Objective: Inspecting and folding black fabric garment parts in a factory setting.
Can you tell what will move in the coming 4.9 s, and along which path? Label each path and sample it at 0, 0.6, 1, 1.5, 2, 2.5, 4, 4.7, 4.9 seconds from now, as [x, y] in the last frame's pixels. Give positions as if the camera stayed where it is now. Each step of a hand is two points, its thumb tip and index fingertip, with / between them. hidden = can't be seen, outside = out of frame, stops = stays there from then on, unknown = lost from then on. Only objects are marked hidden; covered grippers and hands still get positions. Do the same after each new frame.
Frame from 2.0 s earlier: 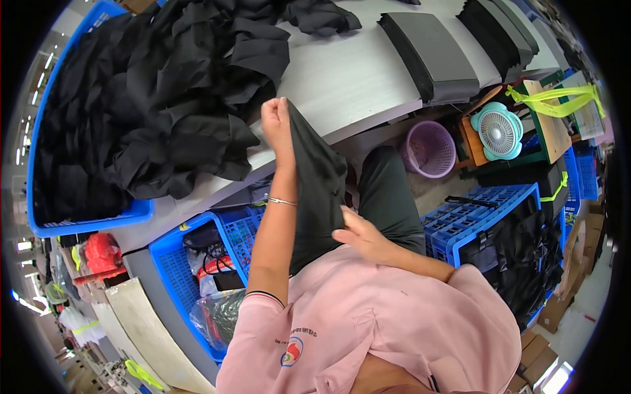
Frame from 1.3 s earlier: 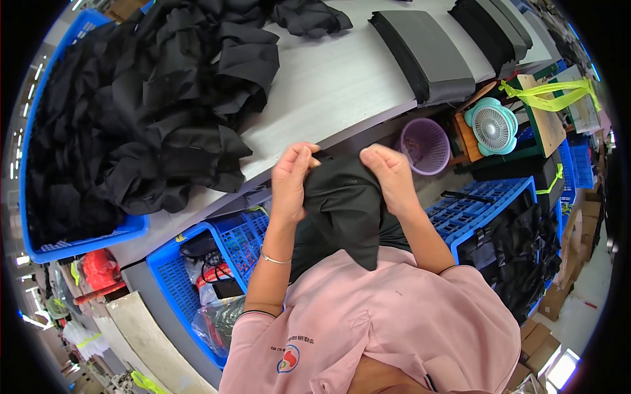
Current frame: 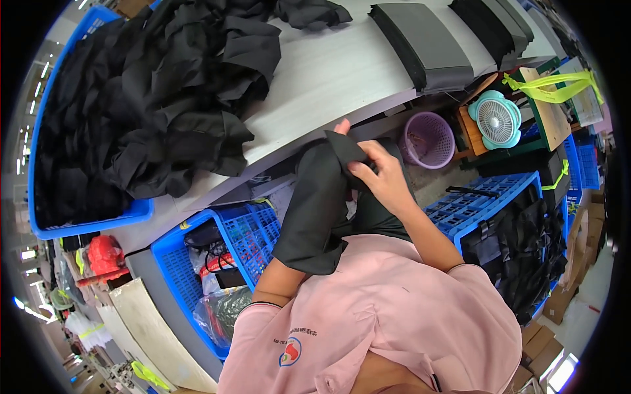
black fabric sleeve with strap: [317, 205] [320, 191] [328, 197] [318, 194] [316, 159] [328, 73] [322, 75] [329, 55] [340, 54]
left hand: [335, 142]/[336, 129] [358, 182]/[357, 153] [341, 176]/[338, 149] [321, 178]/[325, 159] [310, 152]/[315, 139] [318, 131]/[317, 119] [312, 101]/[306, 87] [302, 90]/[294, 71] [319, 88]/[315, 64]
right hand: [355, 165]/[354, 161] [380, 124]/[373, 107] [363, 150]/[361, 136] [369, 174]/[366, 165] [379, 110]/[362, 93] [390, 33]/[389, 20] [352, 89]/[348, 85] [381, 84]/[384, 54] [386, 71]/[393, 47]

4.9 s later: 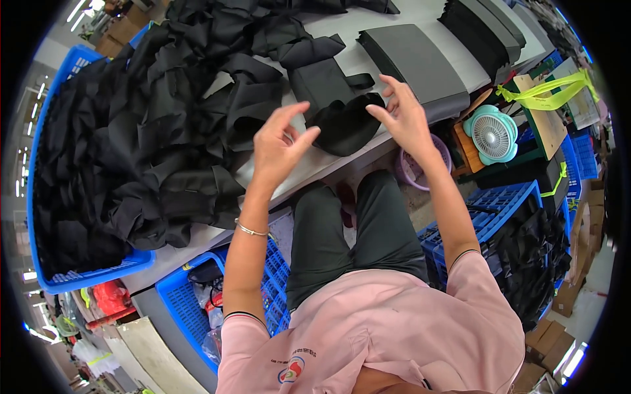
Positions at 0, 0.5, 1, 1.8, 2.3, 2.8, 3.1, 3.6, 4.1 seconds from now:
black fabric sleeve with strap: [327, 94] [327, 94] [327, 94] [327, 94] [325, 88] [368, 110] [366, 127] [365, 139] [364, 144]
dark gray foam sheet: [420, 65] [416, 61] [420, 65] [379, 185] [374, 176] hidden hidden hidden hidden
left hand: [310, 133]/[303, 108] [266, 97]/[245, 77] [364, 182]/[371, 159] [397, 208]/[399, 195] [337, 152]/[333, 136] [377, 180]/[393, 170] [354, 217]/[337, 183] [359, 207]/[351, 176] [359, 210]/[357, 183]
right hand: [378, 108]/[385, 80] [406, 83]/[420, 72] [421, 86]/[416, 75] [403, 234]/[406, 222] [396, 207]/[396, 184] [369, 166]/[370, 151] [382, 153]/[374, 141] [383, 160]/[366, 152] [384, 164]/[369, 153]

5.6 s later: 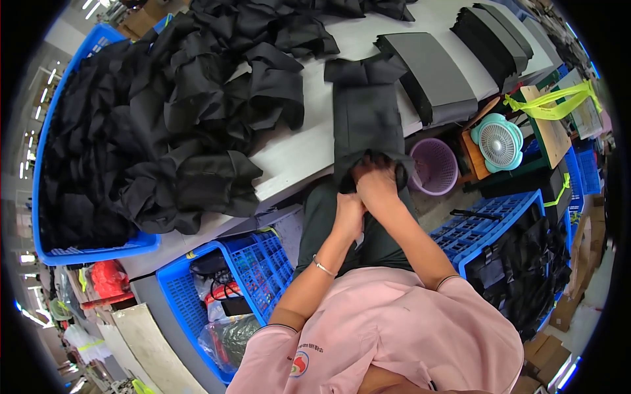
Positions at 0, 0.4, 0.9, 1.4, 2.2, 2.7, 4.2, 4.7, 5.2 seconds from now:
black fabric sleeve with strap: [367, 120] [370, 135] [356, 195] [380, 218] [409, 216] [412, 207] [495, 272] hidden hidden
black fabric sleeve with strap: [276, 84] [276, 84] [276, 84] [276, 84] [276, 84] [276, 84] [276, 84] [276, 84] [317, 87]
left hand: [364, 191]/[369, 190] [353, 198]/[351, 192] [344, 201]/[346, 190] [362, 208]/[367, 201] [412, 206]/[406, 198] [429, 215]/[423, 201] [401, 207]/[399, 201] [325, 168]/[324, 157] [332, 112]/[333, 107]
right hand: [356, 174]/[353, 162] [362, 191]/[361, 182] [405, 239]/[401, 236] [413, 211]/[415, 212] [437, 214]/[432, 207] [440, 207]/[446, 202] [524, 252]/[528, 250] [337, 134]/[335, 127] [327, 137]/[324, 127]

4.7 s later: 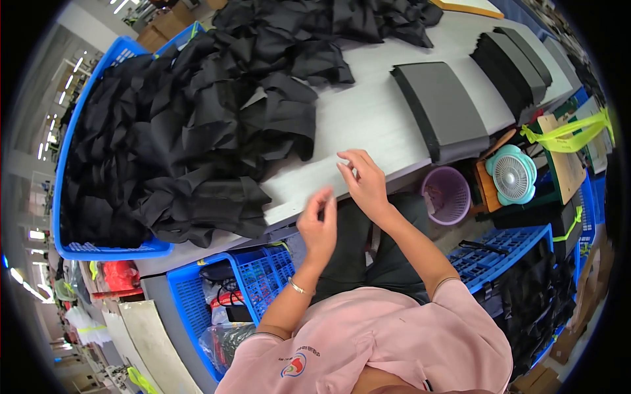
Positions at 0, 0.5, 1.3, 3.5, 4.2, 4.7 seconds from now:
black fabric sleeve with strap: [288, 113] [329, 119] [386, 202] [337, 239] [325, 245] [337, 244]
left hand: [331, 199]/[331, 189] [339, 149]/[340, 144] [360, 203]/[363, 198] [340, 224]/[343, 195] [330, 231]/[336, 208] [339, 236]/[347, 216]
right hand: [346, 167]/[344, 160] [336, 169]/[335, 159] [370, 189]/[367, 170] [383, 225]/[386, 211] [367, 220]/[381, 202] [376, 215]/[377, 211]

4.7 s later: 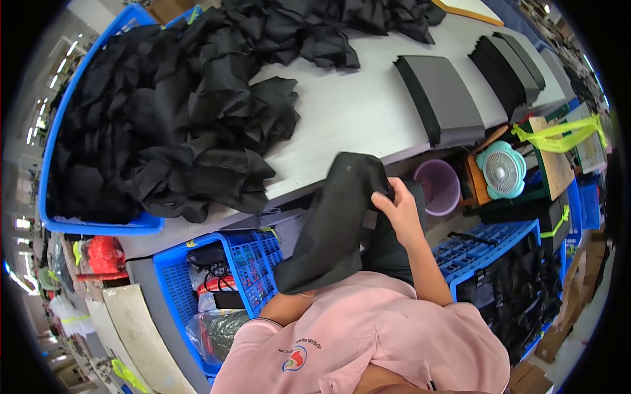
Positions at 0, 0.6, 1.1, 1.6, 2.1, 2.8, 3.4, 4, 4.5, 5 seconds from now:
black fabric sleeve with strap: [337, 222] [314, 218] [335, 188] [335, 185] [346, 116] [360, 121] [364, 120] [368, 114] stops
left hand: [342, 212]/[348, 194] [329, 201]/[337, 184] [322, 187]/[330, 173] [317, 174]/[326, 163] [317, 164]/[321, 156] [326, 126]/[349, 121] [332, 143]/[329, 133] [343, 149]/[344, 124] outside [398, 254]/[408, 231]
right hand: [378, 192]/[378, 189] [386, 211]/[384, 215] [397, 139]/[396, 121] [378, 173]/[374, 158] [402, 99]/[402, 94] [379, 146]/[374, 133] [387, 140]/[381, 134] [394, 141]/[397, 126] [438, 104]/[444, 99] [452, 134]/[452, 135]

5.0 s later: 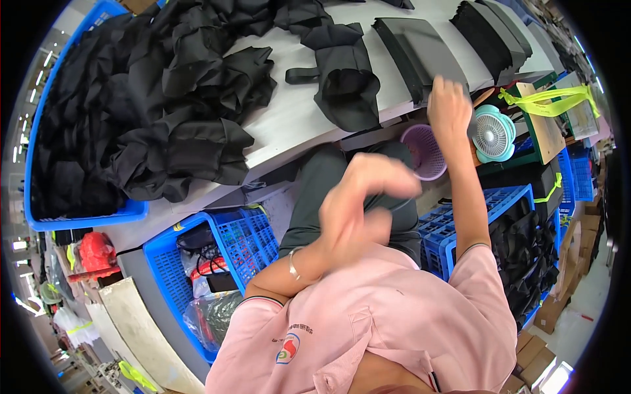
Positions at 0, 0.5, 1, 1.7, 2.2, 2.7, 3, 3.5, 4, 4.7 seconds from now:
black fabric sleeve with strap: [343, 74] [343, 74] [343, 74] [359, 68] [380, 113] [376, 110] [369, 113] [364, 116] [357, 113] [351, 93]
dark gray foam sheet: [432, 59] [392, 180] [376, 170] [377, 148] hidden hidden hidden hidden hidden hidden
left hand: [386, 207]/[395, 182] [386, 174]/[406, 166] [387, 174]/[392, 170] [345, 128]/[362, 95] [361, 184]/[350, 137] [358, 167]/[363, 132] [357, 173]/[367, 136] [358, 168]/[369, 136] [361, 172]/[363, 137] [324, 161]/[318, 138]
right hand: [436, 91]/[436, 92] [408, 217]/[404, 200] [394, 199]/[397, 175] [390, 177]/[389, 159] [384, 137]/[383, 125] [394, 132]/[381, 126] [389, 136]/[375, 132] [386, 136]/[371, 132] [379, 134]/[367, 131] [353, 127]/[354, 117]

